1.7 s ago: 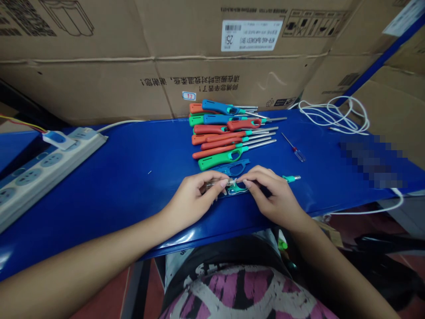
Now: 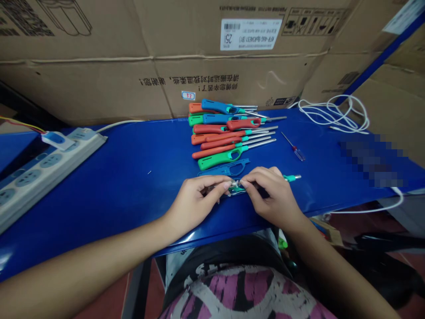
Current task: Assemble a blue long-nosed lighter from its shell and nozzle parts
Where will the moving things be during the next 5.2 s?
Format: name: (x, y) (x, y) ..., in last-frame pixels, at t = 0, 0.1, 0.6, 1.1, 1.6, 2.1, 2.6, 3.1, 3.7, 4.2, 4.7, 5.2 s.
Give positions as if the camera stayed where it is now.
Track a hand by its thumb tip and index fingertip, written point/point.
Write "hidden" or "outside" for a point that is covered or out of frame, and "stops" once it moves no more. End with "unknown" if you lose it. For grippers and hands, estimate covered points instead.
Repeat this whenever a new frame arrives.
left hand: (230, 184)/(235, 184) (230, 184)/(235, 183) (231, 185)/(238, 184) (233, 187)/(235, 181) (233, 189)/(239, 186) (234, 190)/(238, 186) (235, 192)/(239, 186) (236, 190)/(241, 189) (224, 194)/(225, 192) (219, 198)/(220, 196) (218, 198)/(215, 198) (218, 197)/(219, 197)
right hand: (243, 182)/(242, 187) (243, 182)/(241, 187) (243, 183)/(240, 188) (243, 181)/(242, 186) (244, 182)/(244, 187) (244, 181)/(243, 187) (243, 179)/(242, 187) (243, 180)/(244, 188) (259, 190)/(254, 175) (258, 190)/(254, 184) (242, 209)/(227, 193) (241, 208)/(225, 194)

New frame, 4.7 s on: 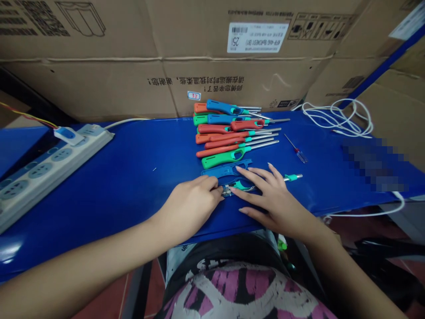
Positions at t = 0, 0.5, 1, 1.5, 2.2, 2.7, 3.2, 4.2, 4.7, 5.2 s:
blue lighter shell half: (228, 169) (228, 169) (228, 169) (228, 169) (228, 169) (228, 169) (228, 169) (236, 170) (233, 183) (230, 184)
left hand: (221, 196)/(218, 196) (220, 195)/(221, 195) (221, 194)/(221, 194) (220, 195)/(220, 195) (229, 200)/(234, 193) (225, 198)/(239, 193) (223, 195)/(240, 191) (225, 186)/(231, 170) (222, 194)/(225, 181) (218, 195)/(221, 184)
right hand: (244, 207)/(230, 192) (243, 207)/(227, 192) (244, 206)/(227, 192) (243, 206)/(226, 192) (255, 194)/(248, 193) (255, 196)/(246, 192) (275, 172)/(269, 166) (250, 167)/(244, 159) (244, 189)/(238, 176) (241, 191)/(236, 177)

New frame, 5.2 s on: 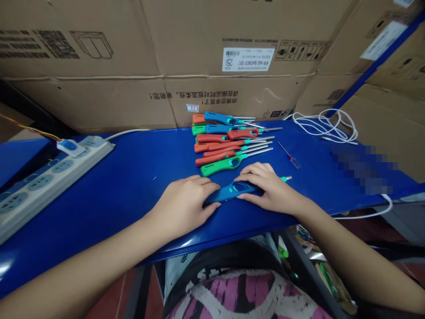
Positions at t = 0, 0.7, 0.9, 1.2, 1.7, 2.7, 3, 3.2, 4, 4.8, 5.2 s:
blue lighter body with metal nozzle: (235, 192) (235, 193) (235, 193) (234, 194) (234, 184) (232, 188) (232, 187) (230, 186) (235, 177) (240, 190) (241, 192)
blue lighter shell half: (229, 191) (228, 191) (228, 191) (228, 192) (228, 183) (226, 185) (227, 187) (225, 185) (227, 178) (232, 190) (234, 192)
left hand: (218, 202)/(220, 191) (214, 204)/(216, 192) (214, 205)/(217, 192) (215, 203)/(216, 194) (220, 191)/(214, 186) (217, 188)/(227, 177) (223, 195)/(226, 180) (223, 194)/(227, 182) (220, 189)/(222, 179) (227, 200)/(230, 191) (231, 202)/(228, 191)
right hand: (239, 197)/(234, 184) (238, 198)/(234, 184) (238, 198)/(234, 184) (238, 199)/(234, 185) (247, 186)/(245, 181) (240, 183)/(238, 183) (243, 191)/(232, 184) (242, 189)/(230, 182) (272, 173)/(267, 167) (251, 190)/(246, 186) (249, 192)/(246, 191)

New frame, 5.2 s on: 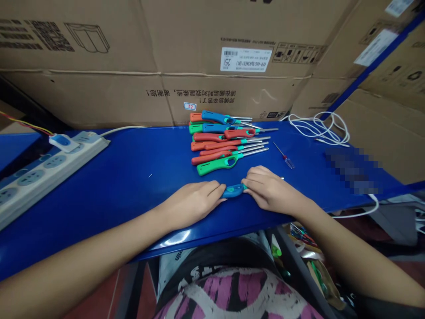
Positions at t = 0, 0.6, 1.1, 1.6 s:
blue lighter body with metal nozzle: (236, 191) (245, 185) (240, 185) (231, 190)
small red-handled screwdriver: (284, 157) (281, 151) (245, 132) (136, 170)
left hand: (226, 201)/(224, 189) (219, 195)/(219, 182) (221, 200)/(221, 185) (218, 203)/(224, 187)
right hand: (244, 191)/(241, 190) (274, 169)/(271, 158) (253, 136)/(249, 135) (162, 158)/(168, 162)

